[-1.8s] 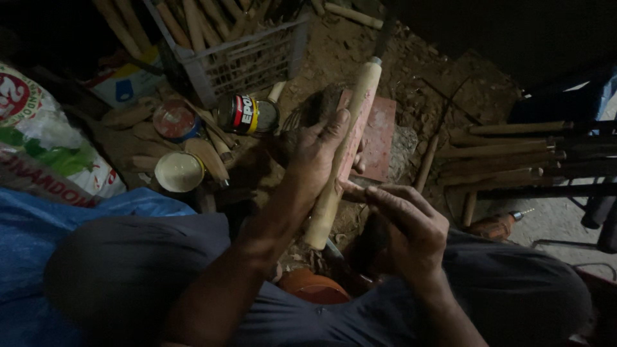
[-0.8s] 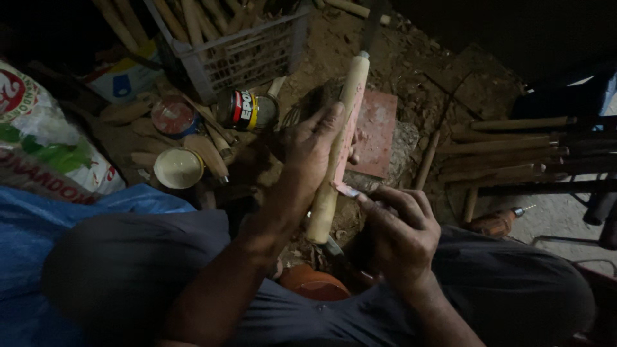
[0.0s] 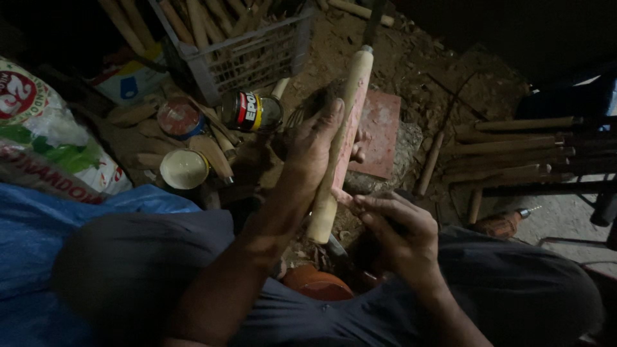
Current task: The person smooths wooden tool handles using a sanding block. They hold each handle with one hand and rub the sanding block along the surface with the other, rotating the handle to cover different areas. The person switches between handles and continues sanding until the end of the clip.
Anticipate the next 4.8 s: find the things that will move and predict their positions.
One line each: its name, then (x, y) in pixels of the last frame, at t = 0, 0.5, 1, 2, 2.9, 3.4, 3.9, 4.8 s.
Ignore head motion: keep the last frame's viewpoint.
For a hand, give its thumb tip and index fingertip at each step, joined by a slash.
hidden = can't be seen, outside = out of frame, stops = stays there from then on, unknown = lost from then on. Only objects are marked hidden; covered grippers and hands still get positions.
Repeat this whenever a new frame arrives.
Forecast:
small putty spatula: (353, 201) (365, 198) (362, 192) (352, 204) (347, 196) (352, 203) (352, 203) (401, 145)
left hand: (331, 104)/(357, 104) (335, 102)/(357, 111) (342, 107)/(362, 107) (329, 103)/(352, 106) (334, 108)/(356, 115) (328, 101)/(347, 104) (338, 109)/(356, 100) (342, 113)/(369, 133)
right hand: (368, 216)/(363, 199) (380, 215)/(376, 201) (374, 203)/(371, 186) (365, 211)/(361, 201) (360, 211)/(356, 193) (364, 217)/(359, 205) (366, 213)/(360, 198) (397, 156)/(406, 142)

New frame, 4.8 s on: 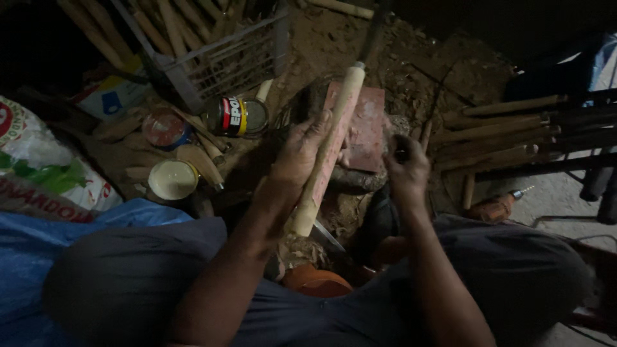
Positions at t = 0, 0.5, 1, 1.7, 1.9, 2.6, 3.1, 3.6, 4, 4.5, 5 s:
sickle with pale wooden handle: (335, 140) (328, 139) (337, 146) (355, 151) (353, 155) (353, 152) (351, 170) (358, 174) stops
small putty spatula: (389, 137) (371, 147) (367, 155) hidden hidden hidden hidden hidden hidden hidden hidden
left hand: (324, 111)/(354, 129) (318, 111)/(339, 131) (329, 112)/(358, 104) (347, 112)/(374, 127) (338, 119)/(370, 134) (355, 135)/(360, 105) (340, 126)/(369, 151) (344, 132)/(378, 152) (345, 129)/(375, 156) (341, 127)/(373, 150) (343, 123)/(379, 140)
right hand: (386, 149)/(394, 134) (366, 157)/(374, 147) (416, 186)/(406, 162) (421, 158)/(420, 116) (401, 138)/(393, 93) (367, 182)/(349, 149) (386, 221)/(371, 177) (380, 213)/(383, 166) (382, 192)/(373, 156) (381, 251)/(372, 217) (355, 270)/(342, 237)

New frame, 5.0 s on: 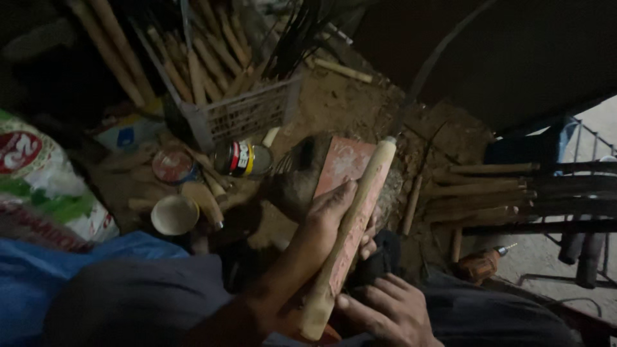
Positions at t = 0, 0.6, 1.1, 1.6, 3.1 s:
sickle with pale wooden handle: (355, 227) (356, 224) (357, 219) (357, 225) (347, 211)
left hand: (347, 179)/(378, 195) (347, 182)/(370, 201) (351, 179)/(370, 194) (351, 182)/(378, 169) (340, 176)/(364, 182)
right hand: (351, 321)/(340, 286) (353, 327)/(332, 262) (356, 316)/(348, 255) outside/(357, 286) (353, 308)/(332, 264)

